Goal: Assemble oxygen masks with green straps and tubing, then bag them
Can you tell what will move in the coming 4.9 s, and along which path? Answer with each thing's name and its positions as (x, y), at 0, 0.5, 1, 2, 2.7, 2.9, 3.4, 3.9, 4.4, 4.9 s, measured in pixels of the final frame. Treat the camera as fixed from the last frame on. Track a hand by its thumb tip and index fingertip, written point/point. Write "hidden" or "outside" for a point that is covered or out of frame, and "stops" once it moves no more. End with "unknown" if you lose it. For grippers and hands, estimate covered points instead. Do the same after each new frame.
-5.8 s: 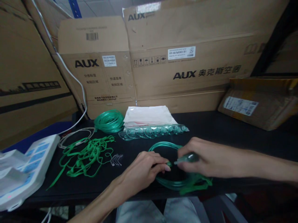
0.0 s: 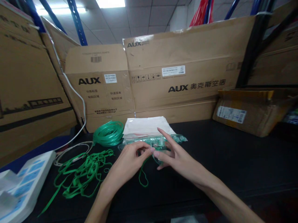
clear green oxygen mask: (159, 154) (161, 155) (163, 159) (169, 160) (166, 160) (163, 162) (164, 161) (168, 158) (163, 161) (170, 156)
green elastic strap: (143, 172) (141, 185) (136, 188) (134, 188) (153, 179) (152, 179) (153, 179) (159, 171) (151, 183) (155, 178)
left hand: (155, 149)/(154, 154) (158, 157)/(156, 162) (157, 162)/(153, 167) (157, 165)/(153, 170) (160, 162)/(157, 166) (159, 160)/(156, 167) (157, 161)/(155, 168) (155, 171)/(156, 176) (157, 161)/(154, 167) (157, 166)/(157, 172)
right hand: (155, 152)/(156, 130) (152, 167)/(150, 150) (158, 169)/(154, 156) (167, 166)/(157, 154) (164, 166)/(155, 159) (160, 168)/(153, 160) (163, 166)/(155, 157) (167, 164)/(159, 156) (162, 166)/(156, 162) (167, 157)/(160, 150)

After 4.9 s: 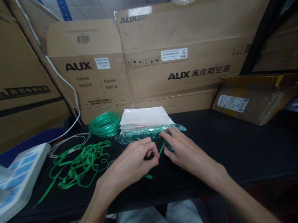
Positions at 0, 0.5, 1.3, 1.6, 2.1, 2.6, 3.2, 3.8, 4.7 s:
clear green oxygen mask: (168, 146) (163, 150) (174, 140) (174, 140) (175, 140) (172, 143) (159, 146) (150, 143) (155, 133)
green elastic strap: (153, 167) (145, 174) (137, 177) (140, 178) (84, 170) hidden hidden hidden hidden
left hand: (155, 157)/(156, 162) (158, 149)/(154, 157) (146, 180)/(146, 160) (141, 180)/(139, 176) (102, 132)/(99, 133) (110, 139)/(111, 136) (158, 143)/(161, 144) (150, 128)/(153, 130) (150, 130)/(155, 127)
right hand: (166, 147)/(159, 140) (161, 152)/(154, 148) (170, 142)/(165, 137) (170, 143)/(165, 135) (170, 143)/(165, 135) (167, 147)/(159, 134) (154, 156)/(149, 119) (158, 147)/(148, 132) (159, 133)/(156, 124)

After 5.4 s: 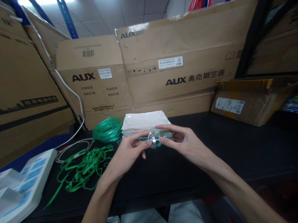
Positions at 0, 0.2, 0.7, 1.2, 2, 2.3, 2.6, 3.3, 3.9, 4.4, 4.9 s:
clear green oxygen mask: (156, 138) (156, 137) (157, 139) (158, 142) (159, 138) (158, 138) (157, 138) (159, 139) (165, 149) (165, 151) (162, 149)
left hand: (153, 140)/(155, 132) (153, 140)/(155, 132) (156, 142)/(156, 132) (157, 141)/(157, 134) (155, 139)/(155, 139) (156, 138)/(155, 139) (154, 138)/(154, 138) (157, 142)/(157, 141) (159, 152)/(160, 139) (158, 153)/(159, 143) (154, 147)/(154, 136)
right hand: (159, 139)/(154, 129) (158, 139)/(154, 129) (158, 141)/(153, 129) (157, 143)/(150, 131) (157, 137)/(151, 129) (156, 136)/(149, 127) (154, 136)/(148, 130) (156, 136)/(151, 133) (157, 140)/(160, 152) (156, 138)/(162, 155) (153, 151)/(152, 151)

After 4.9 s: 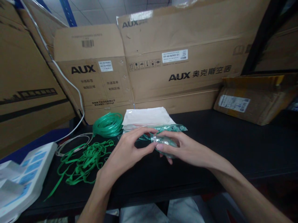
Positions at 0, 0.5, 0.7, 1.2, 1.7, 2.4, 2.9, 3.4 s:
clear green oxygen mask: (164, 145) (164, 146) (164, 147) (169, 146) (198, 125) (185, 125) (179, 128) (178, 128)
left hand: (155, 143)/(156, 132) (135, 150)/(136, 146) (129, 166)/(127, 165) (128, 167)/(130, 154) (172, 129)/(173, 126) (174, 125)/(176, 124) stops
right hand: (156, 147)/(154, 147) (157, 150)/(156, 149) (157, 153)/(156, 150) (164, 151)/(159, 147) (193, 128)/(187, 120) (184, 128)/(179, 120) (182, 128)/(175, 123) (181, 127)/(174, 123)

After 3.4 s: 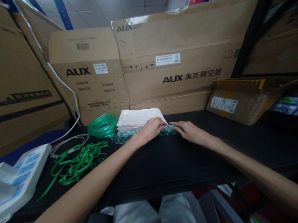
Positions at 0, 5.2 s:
right hand: (173, 128)/(167, 124) (86, 184)/(82, 173)

